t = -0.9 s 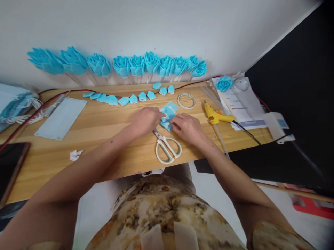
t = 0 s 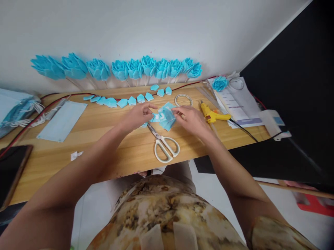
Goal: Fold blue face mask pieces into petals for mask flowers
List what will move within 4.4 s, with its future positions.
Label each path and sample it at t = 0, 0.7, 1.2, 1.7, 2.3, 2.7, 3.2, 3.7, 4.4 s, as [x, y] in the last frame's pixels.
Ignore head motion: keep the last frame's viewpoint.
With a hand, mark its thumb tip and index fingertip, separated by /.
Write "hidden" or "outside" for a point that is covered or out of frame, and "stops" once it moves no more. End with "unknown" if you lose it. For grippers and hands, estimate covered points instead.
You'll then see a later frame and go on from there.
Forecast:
blue and white mask square: hidden hidden [168, 114] [155, 103] [157, 110] [162, 109] [149, 109] [139, 102] [142, 104]
small pile of cut blue mask pieces: [167, 116] [177, 114] [178, 118] [178, 123] [170, 122] stops
left hand: [153, 116]/[157, 110] [160, 120]/[160, 121] [165, 105]/[167, 107] [158, 102]/[157, 92] [156, 111]/[152, 93] [150, 112]/[153, 108] [152, 113]/[154, 115] [136, 103]/[135, 110] [141, 107]/[141, 114]
right hand: [175, 115]/[170, 113] [184, 114]/[183, 113] [181, 113]/[179, 113] [186, 119]/[182, 115] [162, 106]/[166, 107] [160, 103]/[163, 105] [149, 107]/[148, 110] [152, 99]/[148, 89] [146, 111]/[145, 99]

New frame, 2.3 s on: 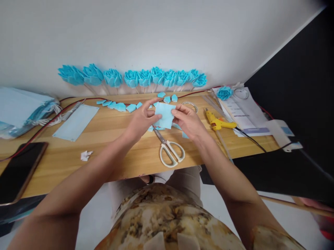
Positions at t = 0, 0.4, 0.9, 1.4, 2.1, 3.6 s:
blue and white mask square: [164, 115] [169, 114] [157, 114] [147, 107] [151, 109] [149, 114]
left hand: [163, 116]/[160, 100] [158, 116]/[160, 113] [159, 118]/[161, 120] [145, 108]/[144, 114] [150, 112]/[149, 118] [153, 117]/[150, 126]
right hand: [169, 112]/[173, 113] [168, 108]/[170, 111] [157, 112]/[156, 115] [160, 105]/[157, 96] [154, 116]/[153, 105] [155, 116]/[157, 117]

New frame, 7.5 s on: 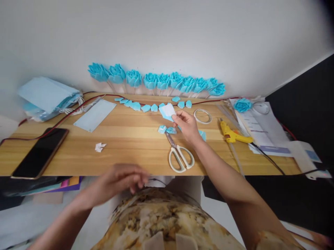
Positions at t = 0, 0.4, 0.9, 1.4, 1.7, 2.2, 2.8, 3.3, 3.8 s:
thin white tape roll: [202, 116] [202, 116] [202, 116] [202, 116] [202, 116] [202, 116] [202, 116] [203, 116] [184, 122]
blue and white mask square: [168, 112] [166, 114] [165, 114] [159, 113] [159, 114] [159, 113] [168, 125] [161, 132] hidden
right hand: [171, 116]/[173, 119] [170, 117]/[172, 120] [174, 114]/[170, 123] [200, 98]/[193, 103] [191, 102]/[186, 107] [172, 128]/[173, 129] [174, 116]/[168, 120] [201, 111]/[199, 112] unknown

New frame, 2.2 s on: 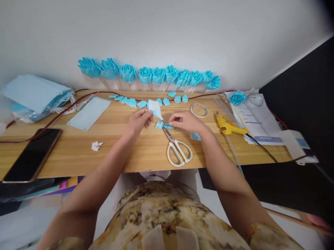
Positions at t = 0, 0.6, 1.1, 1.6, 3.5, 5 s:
white-handled scissors: [175, 147] [175, 147] [175, 147] [175, 147] [197, 145] [193, 134]
thin white tape roll: [199, 110] [199, 110] [199, 110] [181, 116] [174, 109] [184, 112]
blue and white mask square: [155, 109] [165, 120] [158, 127] hidden hidden hidden
left hand: [155, 112]/[151, 119] [165, 123]/[158, 129] [156, 127]/[148, 133] [166, 115]/[173, 111] [170, 112]/[173, 122] [175, 125]/[180, 127]
right hand: [169, 123]/[170, 124] [171, 110]/[165, 115] [197, 105]/[195, 106] unknown

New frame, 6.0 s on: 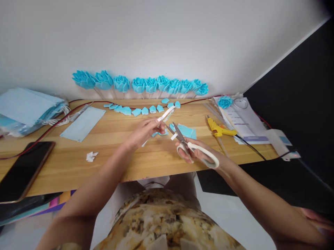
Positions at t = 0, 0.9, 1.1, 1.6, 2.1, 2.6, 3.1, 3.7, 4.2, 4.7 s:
white-handled scissors: hidden [185, 142] [185, 141] [185, 141] [186, 141] [185, 141] [176, 158] [186, 144] stops
thin white tape roll: [166, 115] [171, 116] [171, 117] [172, 120] [173, 119] [174, 119] [168, 119] [169, 118] [171, 118] [172, 117]
left hand: [162, 119]/[163, 129] [166, 124]/[167, 130] [166, 125]/[168, 130] [167, 128]/[170, 133] [168, 128]/[169, 134] [171, 127]/[164, 135] [166, 120]/[164, 130] [164, 121]/[164, 131] [166, 124]/[165, 133] [166, 126]/[165, 133]

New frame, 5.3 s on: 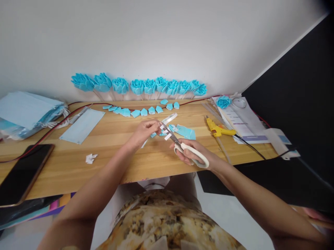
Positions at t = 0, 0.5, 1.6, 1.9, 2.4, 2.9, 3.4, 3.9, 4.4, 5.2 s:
white-handled scissors: [183, 147] [182, 150] [183, 144] [182, 143] [179, 141] [181, 141] [181, 143] [175, 150] [184, 148] [184, 147]
thin white tape roll: [168, 120] [169, 121] [163, 115] [164, 116] [166, 116] [170, 114] [171, 115] [166, 116] stops
left hand: [162, 124]/[159, 134] [165, 122]/[156, 131] [158, 118]/[154, 128] [159, 120]/[158, 128] [160, 121]/[157, 129] [160, 122]/[161, 127] [164, 123]/[162, 132] [162, 119]/[160, 128] [158, 118]/[161, 128] [159, 118]/[161, 129]
right hand: [183, 151]/[170, 150] [178, 157]/[168, 150] [183, 146]/[167, 145] [181, 144]/[167, 145] [178, 140]/[165, 144] [180, 141]/[166, 144] [178, 145]/[168, 146] [169, 163]/[160, 152] [187, 150]/[167, 150] [188, 148]/[167, 148]

